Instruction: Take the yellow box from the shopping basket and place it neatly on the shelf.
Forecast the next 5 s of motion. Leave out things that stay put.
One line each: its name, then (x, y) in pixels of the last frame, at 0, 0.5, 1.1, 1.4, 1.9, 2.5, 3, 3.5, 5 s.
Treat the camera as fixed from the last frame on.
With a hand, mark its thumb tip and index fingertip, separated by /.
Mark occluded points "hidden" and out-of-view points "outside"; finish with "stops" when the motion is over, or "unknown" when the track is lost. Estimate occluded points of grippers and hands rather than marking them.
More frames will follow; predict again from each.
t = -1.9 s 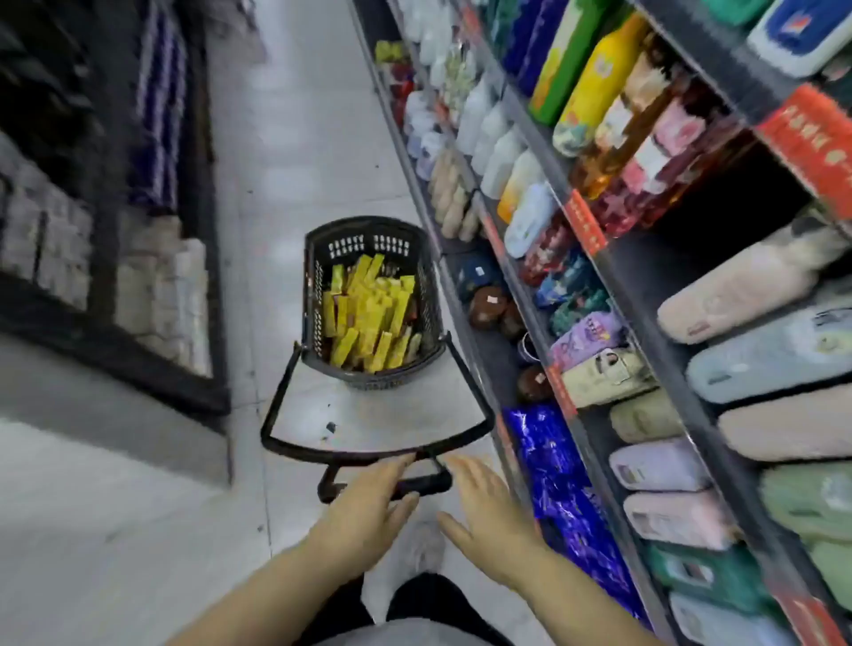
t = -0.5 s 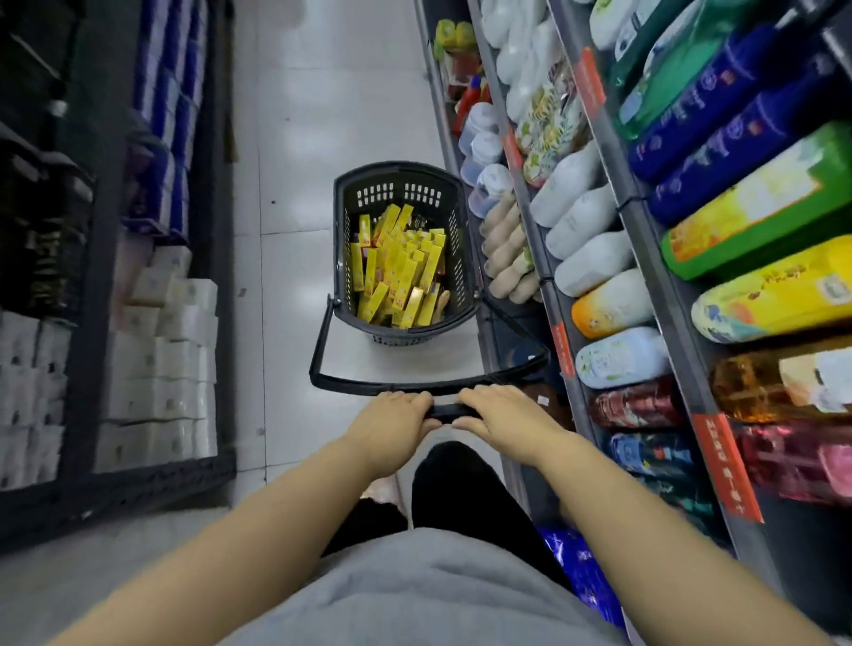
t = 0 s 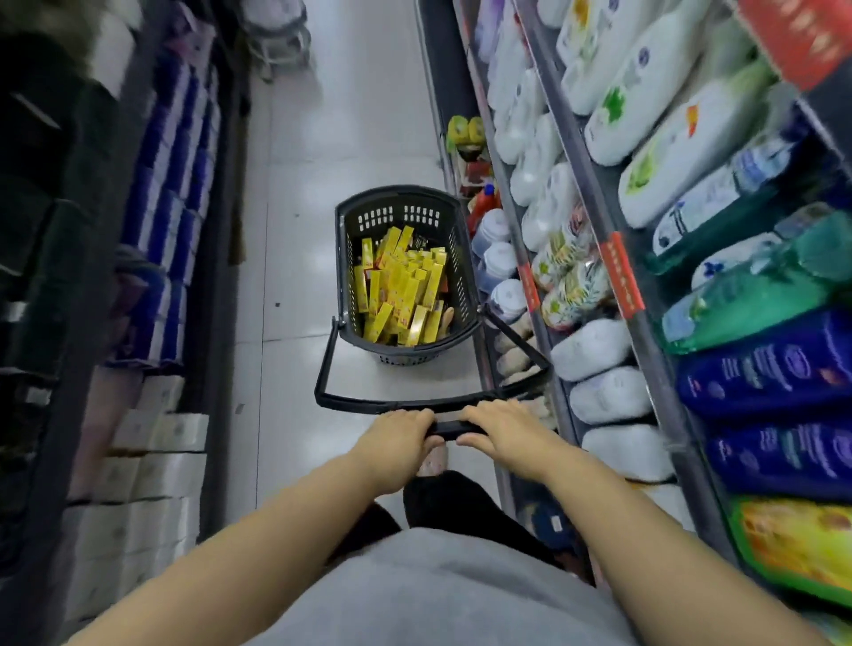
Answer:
black shopping basket: (403, 274) (387, 78) outside outside outside outside outside outside outside
left hand: (440, 429)/(429, 427) (402, 230)/(402, 230) (378, 52)/(378, 61) outside outside outside outside outside outside
right hand: (455, 433)/(459, 421) (415, 226)/(432, 227) (389, 52)/(397, 62) outside outside outside outside outside outside

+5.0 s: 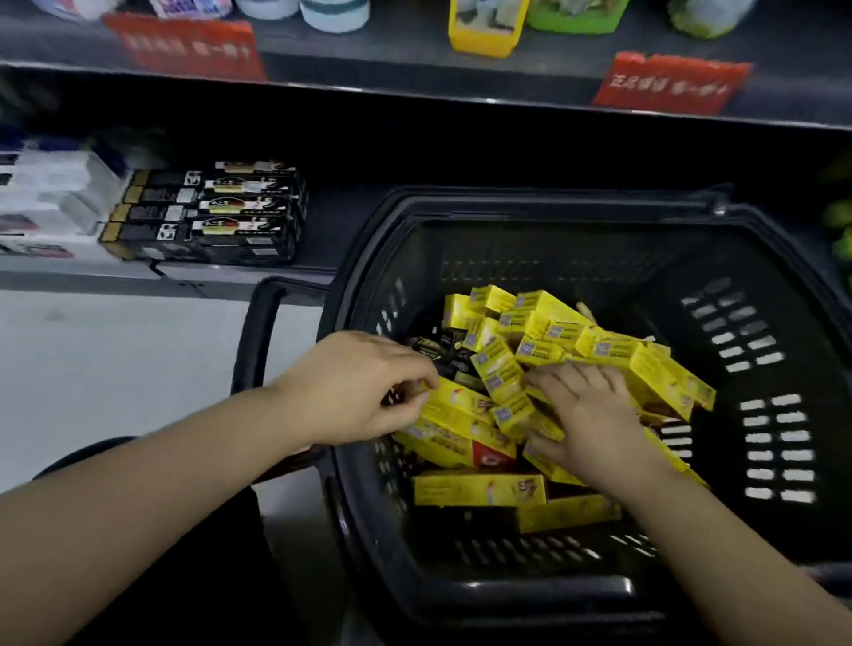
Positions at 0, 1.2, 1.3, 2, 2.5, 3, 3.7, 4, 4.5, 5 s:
yellow and red box: hidden (501, 373) (499, 373) (496, 392) (445, 387) (432, 372) (270, 355) (240, 370) (291, 361) (176, 296)
yellow and red box: hidden hidden hidden (545, 366) (480, 351) (466, 334) (305, 291) (264, 310) (311, 306) (199, 268)
yellow and red box: (479, 490) (479, 490) (479, 490) (479, 490) (479, 490) (544, 438) (384, 315) (357, 332) (401, 262) (337, 224)
left hand: (425, 397)/(433, 394) (544, 383)/(519, 359) (531, 364)/(517, 360) (498, 325)/(536, 390) (516, 378)/(485, 343) (494, 344)/(470, 329) (291, 261)/(334, 284) (249, 278)/(283, 311) (297, 274)/(326, 302) (198, 243)/(212, 268)
right hand: (528, 442)/(529, 386) (571, 487)/(559, 429) (568, 478)/(548, 419) (578, 431)/(560, 378) (530, 467)/(511, 415) (560, 432)/(575, 416) (349, 384)/(423, 265) (321, 338)/(359, 306) (393, 227)/(414, 189) (326, 189)/(360, 154)

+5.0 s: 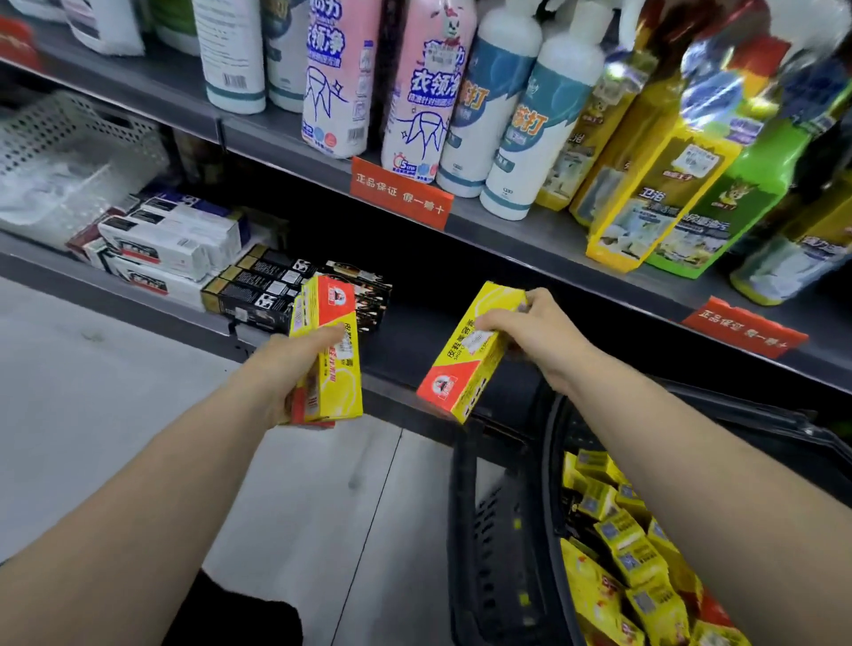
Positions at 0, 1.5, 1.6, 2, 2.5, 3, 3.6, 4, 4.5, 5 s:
yellow and red box: (304, 366) (337, 346) (341, 349) (345, 334) (340, 346) (348, 347) (360, 343) (377, 316) (392, 328) (398, 317)
yellow and red box: (333, 348) (370, 332) (378, 335) (381, 311) (428, 309) (404, 347) (411, 349) stops
yellow and red box: (473, 350) (405, 367) stops
left hand: (349, 328)/(342, 351) (381, 315)/(358, 328) (389, 322)/(361, 329) (354, 288)/(350, 314) (340, 327)/(337, 332) (353, 327)/(345, 327) (369, 336)/(359, 324) (366, 336)/(354, 317) (399, 335)/(351, 311) (368, 333)/(354, 304)
right hand: (471, 320)/(503, 303) (355, 296)/(354, 287) (359, 305)/(357, 294) (382, 325)/(369, 270) (447, 321)/(434, 296) (406, 376)/(416, 339) (379, 332)/(357, 274) (397, 318)/(391, 287) (399, 353)/(403, 322) (402, 330)/(401, 310)

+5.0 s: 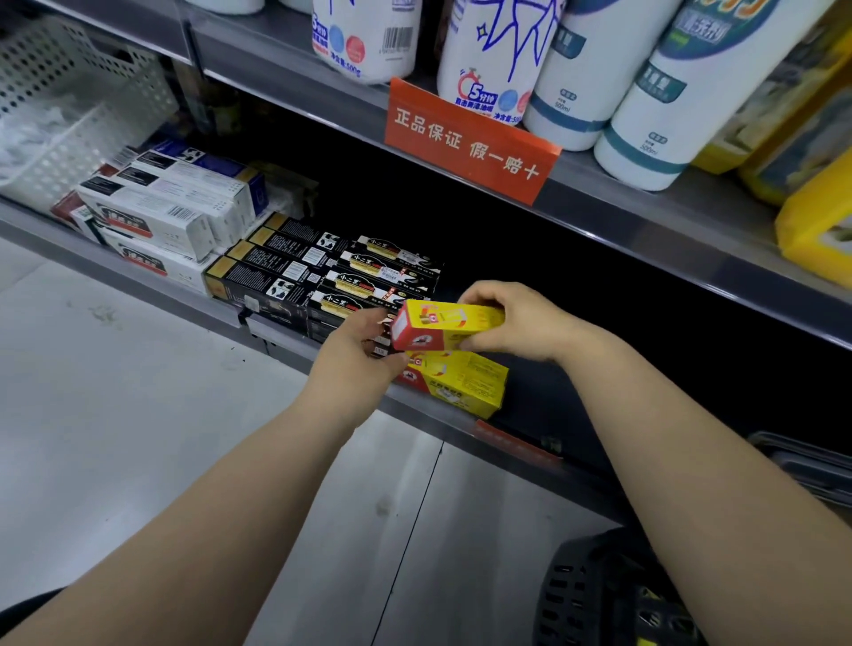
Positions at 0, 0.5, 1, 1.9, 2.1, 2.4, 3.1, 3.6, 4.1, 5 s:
yellow and red box: (449, 324) (455, 337) (454, 336) (470, 345) stops
left hand: (406, 351)/(390, 307) (415, 365)/(415, 338) (431, 368)/(433, 344) outside outside outside outside outside outside outside
right hand: (454, 346)/(454, 317) (473, 348)/(466, 323) (466, 355)/(477, 322) outside outside outside outside outside outside outside

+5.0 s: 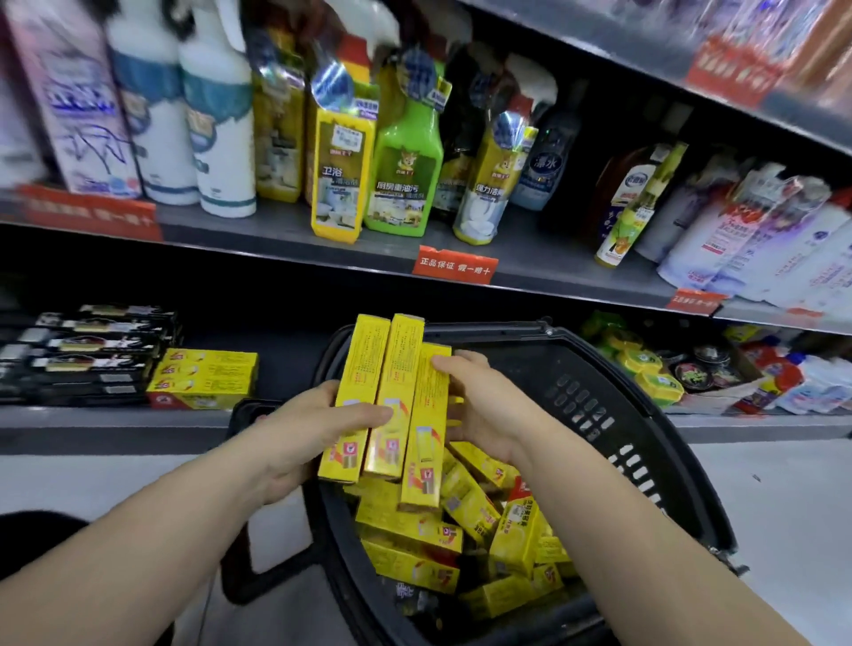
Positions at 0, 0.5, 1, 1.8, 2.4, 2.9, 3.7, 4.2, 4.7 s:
yellow and red box: (354, 398) (66, 368) (42, 367) (107, 358) (91, 346) (114, 352) (160, 339) (222, 307) (217, 324)
yellow and red box: (394, 396) (131, 360) (96, 360) (152, 356) (194, 348) (236, 333) (219, 334) stops
yellow and red box: (427, 426) (225, 338) (228, 314) (213, 345) stops
left hand: (389, 418)/(385, 395) (114, 374)/(122, 374) (87, 366)/(69, 376) (142, 360)/(128, 366) (133, 338)/(124, 356) (135, 341)/(106, 352) (150, 359)/(122, 326) (155, 360)/(155, 348) (171, 359)/(175, 350)
right hand: (428, 357)/(436, 350) (235, 278)/(261, 304) (230, 302)/(257, 293) (201, 350)/(182, 308) (203, 351)/(209, 317) (251, 336)/(251, 325) (187, 349)/(179, 330) (246, 310)/(245, 289) (240, 331)/(238, 311)

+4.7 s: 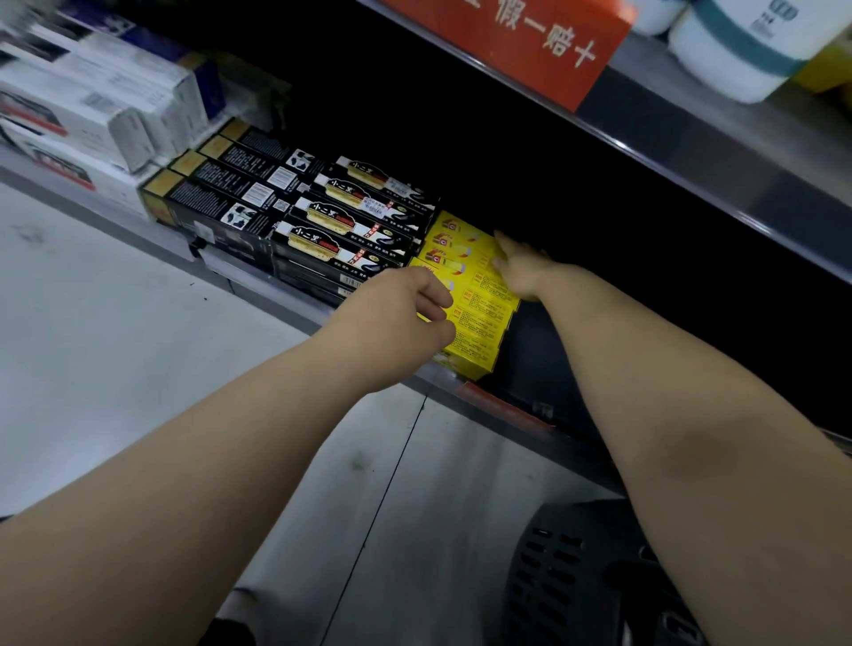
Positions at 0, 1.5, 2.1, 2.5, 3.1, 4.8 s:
yellow and red box: (473, 240) (638, 384) stops
left hand: (453, 321)/(457, 301) outside outside outside outside outside
right hand: (492, 260)/(497, 228) outside outside outside outside outside

